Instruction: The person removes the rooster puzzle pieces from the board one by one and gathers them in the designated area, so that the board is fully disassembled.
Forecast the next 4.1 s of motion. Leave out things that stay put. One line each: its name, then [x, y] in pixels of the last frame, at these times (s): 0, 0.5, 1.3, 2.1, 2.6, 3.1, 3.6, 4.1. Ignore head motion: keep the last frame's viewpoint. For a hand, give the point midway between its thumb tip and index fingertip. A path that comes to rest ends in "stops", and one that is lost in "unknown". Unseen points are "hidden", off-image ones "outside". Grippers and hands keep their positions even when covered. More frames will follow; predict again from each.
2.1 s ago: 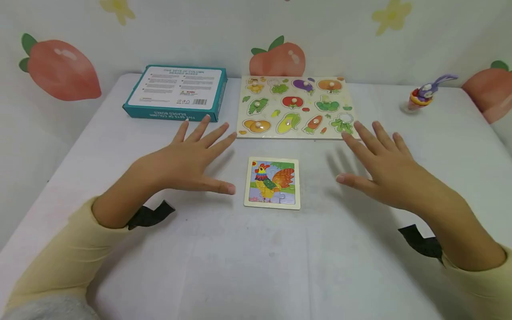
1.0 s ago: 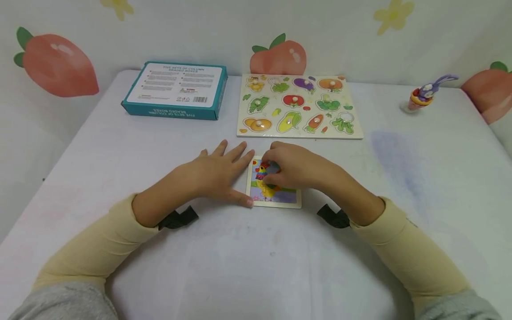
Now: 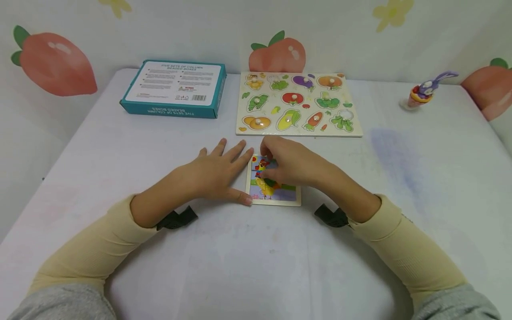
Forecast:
rooster head jigsaw piece: [259, 164] [258, 166] [268, 157] [304, 149] [316, 154] [316, 154] [316, 155] hidden
right hand: [259, 168] [258, 162] [268, 152] [306, 145] [316, 149] [315, 149] [315, 147] [293, 151]

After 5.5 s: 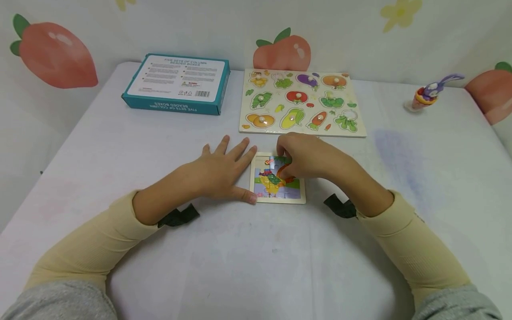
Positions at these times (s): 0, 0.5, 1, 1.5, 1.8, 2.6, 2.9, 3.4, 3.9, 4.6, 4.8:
blue sky jigsaw piece with red comb: [276, 162] [276, 162] [276, 162] [277, 162] [277, 161] [311, 158] [325, 158] [339, 160] [344, 157] stops
right hand: [277, 169] [278, 168] [275, 166] [276, 168] [276, 163] [312, 159] [327, 159] [341, 159] stops

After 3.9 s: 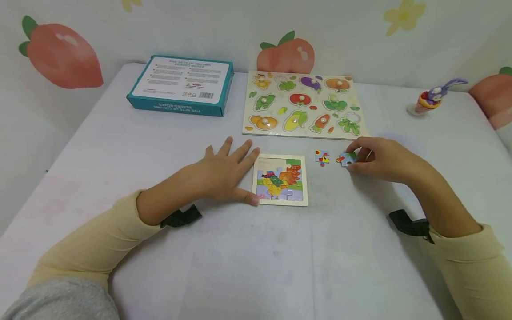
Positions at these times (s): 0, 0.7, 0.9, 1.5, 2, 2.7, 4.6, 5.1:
right hand: [346, 162] [346, 160] [346, 160] [346, 160] [328, 159] [323, 161] [290, 173] [292, 176]

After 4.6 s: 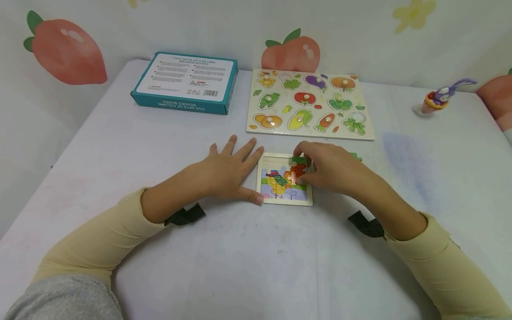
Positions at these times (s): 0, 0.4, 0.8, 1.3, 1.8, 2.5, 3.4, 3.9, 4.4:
green and orange tail jigsaw piece: [298, 164] [296, 167] [299, 164] [300, 157] [318, 162] [343, 155] [375, 160] stops
right hand: [294, 172] [297, 175] [298, 173] [300, 165] [320, 164] [345, 151] [376, 156] stops

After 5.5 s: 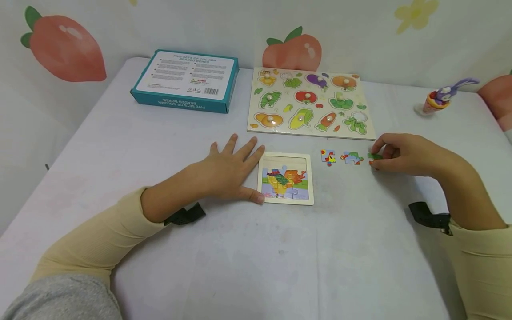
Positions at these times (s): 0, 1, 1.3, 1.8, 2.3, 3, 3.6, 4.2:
right hand: [372, 160] [371, 157] [347, 161] [282, 178] [272, 181] [272, 180] [273, 185] [276, 178]

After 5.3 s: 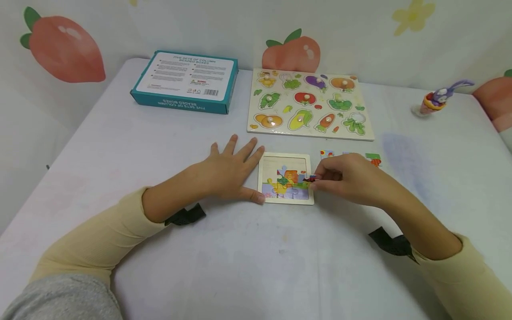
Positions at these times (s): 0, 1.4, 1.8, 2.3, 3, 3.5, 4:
rooster neck jigsaw piece: [310, 180] [326, 180] stops
right hand: [314, 190] [329, 188] [333, 187] [330, 188] [329, 187] [331, 187] [333, 185]

